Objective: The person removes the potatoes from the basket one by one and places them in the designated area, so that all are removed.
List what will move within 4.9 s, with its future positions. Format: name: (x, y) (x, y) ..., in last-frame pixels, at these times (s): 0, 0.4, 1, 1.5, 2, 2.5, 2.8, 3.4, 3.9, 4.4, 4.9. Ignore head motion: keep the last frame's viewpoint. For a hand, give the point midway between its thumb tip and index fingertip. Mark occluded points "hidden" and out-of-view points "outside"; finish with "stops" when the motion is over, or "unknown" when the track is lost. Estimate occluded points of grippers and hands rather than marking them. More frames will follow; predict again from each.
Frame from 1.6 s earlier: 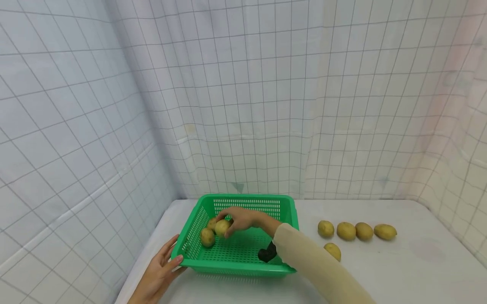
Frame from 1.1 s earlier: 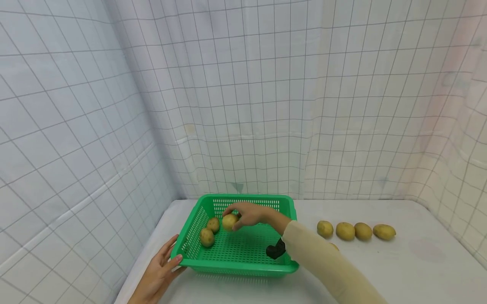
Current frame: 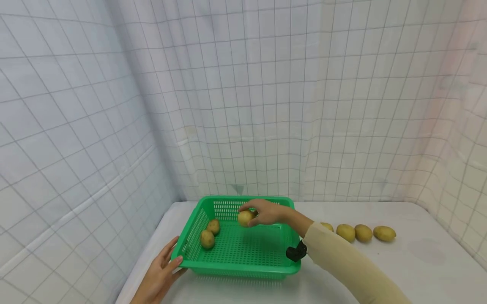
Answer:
round yellow potato: (245, 218) (259, 215) (278, 216) (291, 216) (304, 218) (319, 226) (327, 230) (343, 239) (350, 251) stops
right hand: (235, 218) (249, 214) (267, 214) (279, 214) (293, 217) (308, 225) (317, 228) (333, 238) (339, 249) stops

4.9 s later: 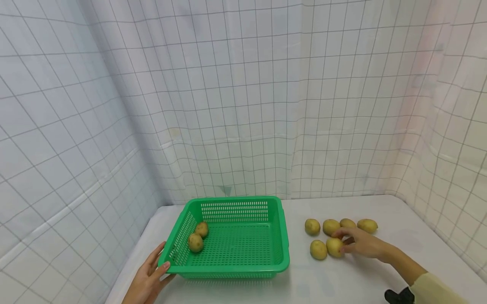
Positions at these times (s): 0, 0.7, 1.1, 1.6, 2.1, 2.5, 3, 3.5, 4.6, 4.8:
right hand: (328, 243) (327, 235) (319, 230) (304, 226) (288, 222) (274, 219) (259, 218) (243, 218) (213, 223) (206, 225)

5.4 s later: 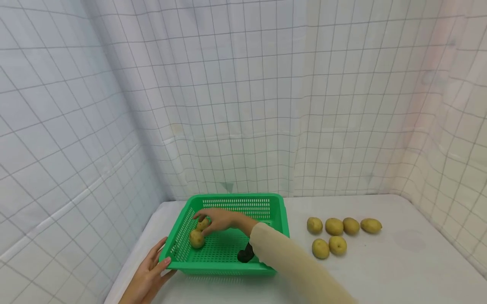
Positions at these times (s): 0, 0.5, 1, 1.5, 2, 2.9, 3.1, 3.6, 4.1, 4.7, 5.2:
large brownish potato: (197, 238) (198, 239) (204, 243) (213, 234) (219, 229) (227, 225) (231, 223) (240, 223) (254, 217) (275, 213) (286, 212)
right hand: (190, 228) (186, 240) (196, 241) (201, 234) (205, 229) (213, 225) (217, 224) (226, 223) (240, 216) (262, 211) (272, 210)

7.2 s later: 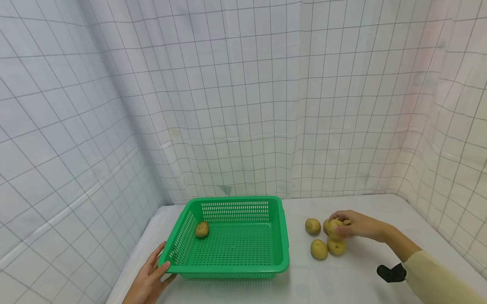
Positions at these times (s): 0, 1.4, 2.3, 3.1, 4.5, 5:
large brownish potato: (336, 230) (359, 247) stops
right hand: (323, 225) (345, 241) (346, 240) (340, 232) (321, 224) (314, 222)

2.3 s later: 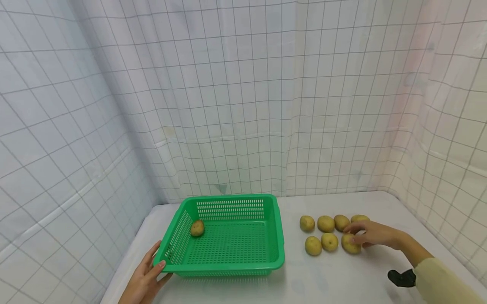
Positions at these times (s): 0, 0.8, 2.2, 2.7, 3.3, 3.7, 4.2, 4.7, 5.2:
right hand: (339, 236) (333, 229) (315, 221) (308, 219) (300, 218) (292, 215) (280, 211) (268, 210) (251, 211)

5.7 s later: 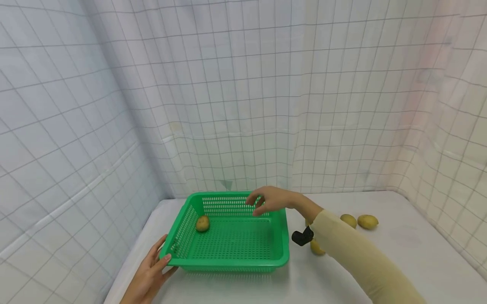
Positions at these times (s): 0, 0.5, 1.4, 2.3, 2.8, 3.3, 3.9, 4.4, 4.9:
small brownish potato: (202, 224) (202, 224) (202, 224) (205, 235) (208, 223) (219, 220) (224, 217) (233, 216) (246, 215)
right hand: (241, 210) (226, 212) (200, 221) (196, 235) (199, 225) (209, 222) (214, 219) (223, 219) (236, 217)

